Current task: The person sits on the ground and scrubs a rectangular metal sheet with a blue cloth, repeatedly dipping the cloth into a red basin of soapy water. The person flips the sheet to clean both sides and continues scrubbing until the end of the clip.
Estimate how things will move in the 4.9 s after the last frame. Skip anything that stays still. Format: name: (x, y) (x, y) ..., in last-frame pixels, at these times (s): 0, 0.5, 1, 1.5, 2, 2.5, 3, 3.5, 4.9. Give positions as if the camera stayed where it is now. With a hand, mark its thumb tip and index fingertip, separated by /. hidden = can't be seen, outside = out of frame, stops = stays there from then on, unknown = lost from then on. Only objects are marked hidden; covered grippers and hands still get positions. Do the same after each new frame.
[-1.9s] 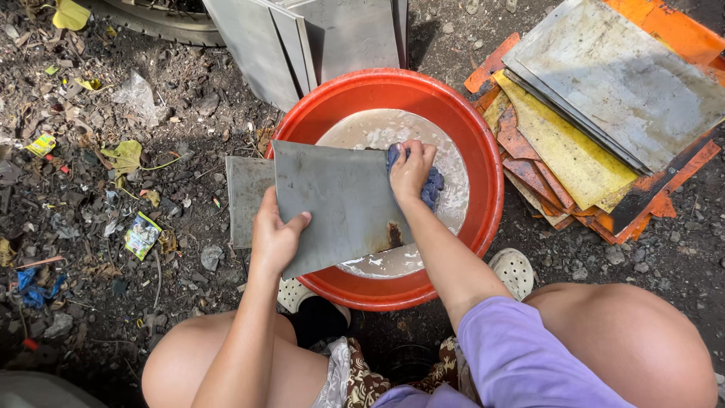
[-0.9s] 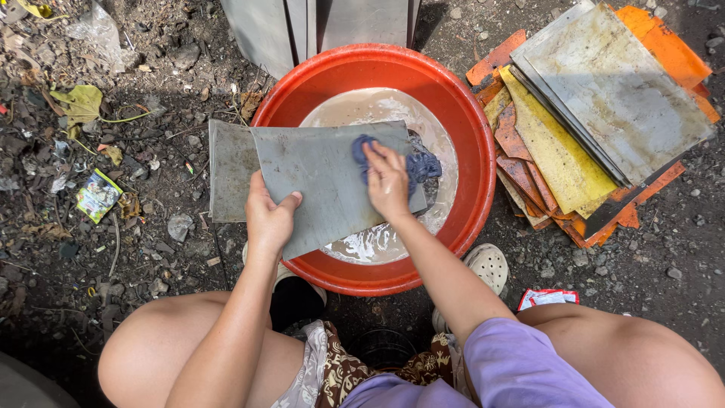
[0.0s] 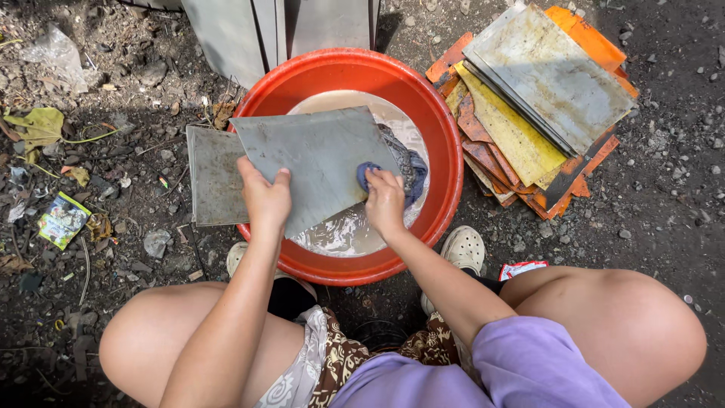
blue cloth: (391, 177) (430, 108) (426, 136) (421, 170) (396, 98) (285, 186) (304, 166) (349, 152) (323, 161)
gray metal sheet with rust spot: (315, 165) (314, 169) (320, 173) (315, 175) (331, 179) (337, 184) (335, 172) (328, 174) (333, 165)
left hand: (284, 171)/(261, 156) (279, 174)/(266, 156) (280, 172)/(267, 156) (283, 173)/(272, 155) (291, 179)/(279, 166) (297, 182)/(287, 164) (299, 204)/(277, 153) (295, 180)/(275, 153) (298, 176)/(274, 144)
right hand: (378, 185)/(370, 171) (434, 118)/(429, 104) (421, 191)/(422, 181) (445, 156)/(445, 143) (464, 41)/(467, 63) (300, 142)/(297, 127) (303, 163)/(311, 123) (345, 137)/(357, 114) (320, 157)/(331, 131)

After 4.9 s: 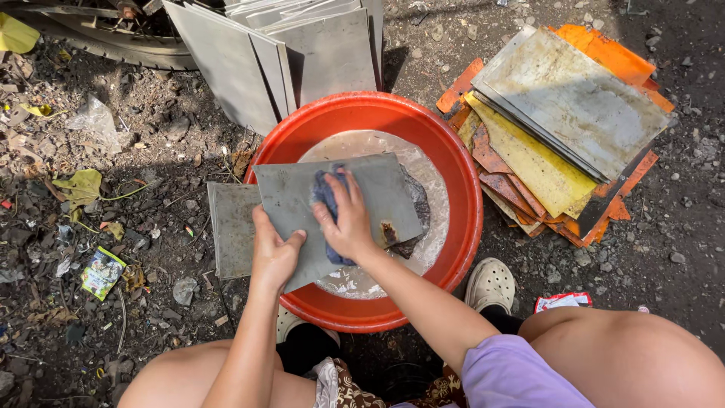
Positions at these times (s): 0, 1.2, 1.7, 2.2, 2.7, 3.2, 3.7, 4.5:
blue cloth: (328, 210) (406, 182) (436, 199) (449, 198) (443, 178) (429, 153) (424, 182) (429, 226)
left hand: (303, 230)/(278, 200) (307, 225)/(288, 189) (278, 207)/(282, 191) (278, 198)/(291, 179) (282, 206)/(290, 187) (266, 214)/(273, 197) (263, 208)/(268, 191) (264, 204)/(266, 189)
right hand: (325, 206)/(334, 179) (405, 158)/(404, 146) (429, 198)/(430, 192) (450, 193)/(456, 177) (454, 171)/(464, 156) (433, 162)/(425, 135) (430, 197)/(420, 187) (430, 215)/(425, 209)

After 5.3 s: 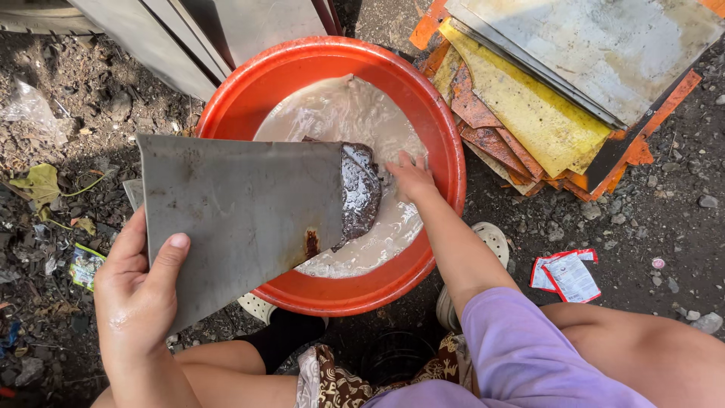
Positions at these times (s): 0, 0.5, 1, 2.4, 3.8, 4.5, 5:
blue cloth: (411, 178) (407, 172) (200, 188) (363, 187) (362, 166) (361, 162) (350, 159)
gray metal sheet with rust spot: (240, 218) (236, 234) (242, 221) (45, 167) (163, 50) stops
grimy gray metal sheet: (133, 193) (133, 193) (133, 193) (133, 193) (243, 198) (246, 186) (239, 185)
left hand: (182, 236)/(160, 195) (187, 227)/(171, 192) (180, 215)/(153, 181) outside (213, 257)/(197, 253) (235, 241)/(225, 235) (224, 244)/(205, 246)
right hand: (405, 194)/(390, 166) (413, 179)/(392, 154) (208, 205)/(204, 180) (360, 202)/(358, 189) (357, 171)/(354, 158) (356, 172)/(349, 162) (351, 173)/(345, 163)

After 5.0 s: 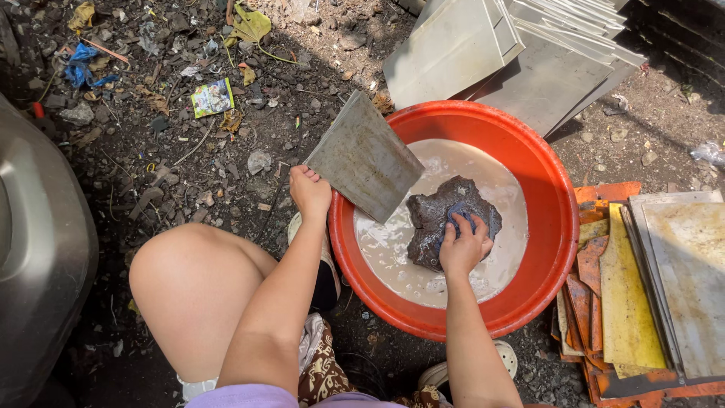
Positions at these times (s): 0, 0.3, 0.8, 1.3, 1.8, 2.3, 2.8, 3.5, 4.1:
blue cloth: (460, 221) (462, 220) (462, 218) (462, 221) (463, 217) (461, 221) (506, 226) (489, 234) (470, 242)
grimy gray metal sheet: (365, 158) (375, 156) (386, 163) (380, 166) (378, 160) (392, 168) (414, 176) (403, 154) (425, 208)
left hand: (323, 181)/(309, 168) (328, 157)/(319, 128) (358, 114)/(357, 99) (358, 108)/(352, 93) (350, 109)/(355, 94) (383, 132)/(386, 118) (342, 133)/(344, 135) (347, 132)/(336, 128) (378, 165)/(371, 171)
right hand: (450, 229)/(453, 220) (452, 227)/(454, 218) (448, 229)/(451, 220) (449, 228)/(452, 220) (447, 226)/(451, 219) (448, 228)/(451, 219) (511, 226)/(521, 219) (467, 284)/(471, 264) (480, 261)/(481, 237)

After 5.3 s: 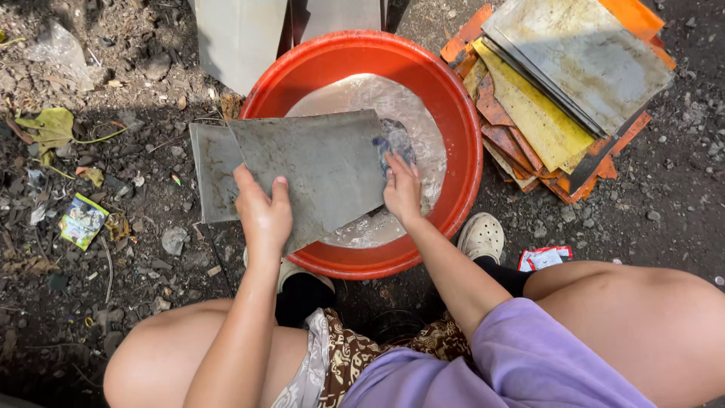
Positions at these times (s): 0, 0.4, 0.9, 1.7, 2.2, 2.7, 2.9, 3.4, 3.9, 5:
blue cloth: (393, 147) (327, 141) (298, 118) (327, 175) (290, 153) (310, 155) (318, 114) (343, 169) (355, 179) (315, 150)
grimy gray metal sheet: (312, 172) (314, 177) (320, 182) (312, 183) (321, 185) (321, 180) (317, 178) (319, 180) (315, 183) (325, 178)
left hand: (280, 190)/(252, 173) (287, 197)/(250, 173) (287, 197)/(254, 170) (281, 198)/(246, 176) (288, 198)/(254, 175) (285, 192)/(253, 168) (283, 191)/(248, 169) (284, 193)/(254, 171) (287, 189)/(255, 165) (286, 186)/(256, 159)
right hand: (388, 181)/(383, 163) (339, 165)/(333, 142) (311, 142)/(305, 121) (333, 201)/(332, 180) (304, 178)/(294, 158) (315, 180)/(308, 159) (329, 125)/(321, 106) (344, 192)/(339, 170) (362, 190)/(353, 170) (317, 173)/(311, 152)

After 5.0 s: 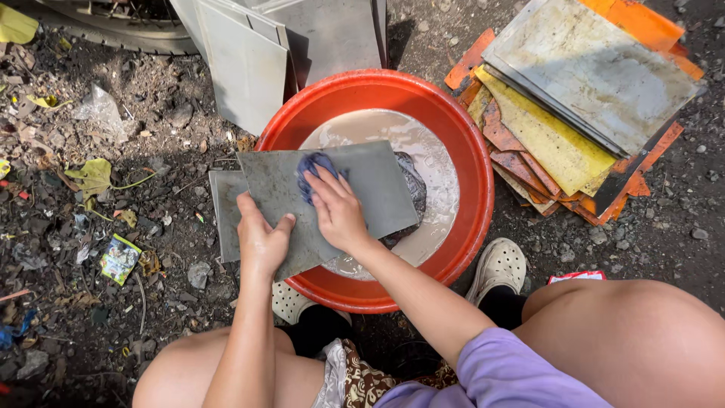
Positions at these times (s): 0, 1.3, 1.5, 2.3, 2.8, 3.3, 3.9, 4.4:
blue cloth: (316, 176) (313, 230) (410, 198) (413, 249) (420, 171) (435, 163) (439, 159) (301, 222)
grimy gray metal sheet: (326, 204) (321, 217) (318, 222) (386, 154) (301, 171) (287, 198) (293, 216) (303, 226)
left hand: (288, 215)/(257, 190) (284, 225)/(254, 204) (291, 222)/(259, 191) (340, 243)/(350, 216) (270, 204)/(262, 205) (221, 216)/(224, 217) (259, 221)/(240, 211) (277, 227)/(257, 215)
right hand: (320, 198)/(313, 178) (313, 285)/(313, 232) (399, 237)/(408, 197) (407, 211)/(396, 200) (420, 174)/(415, 144) (434, 192)/(420, 168) (443, 159)/(436, 151) (310, 221)/(297, 196)

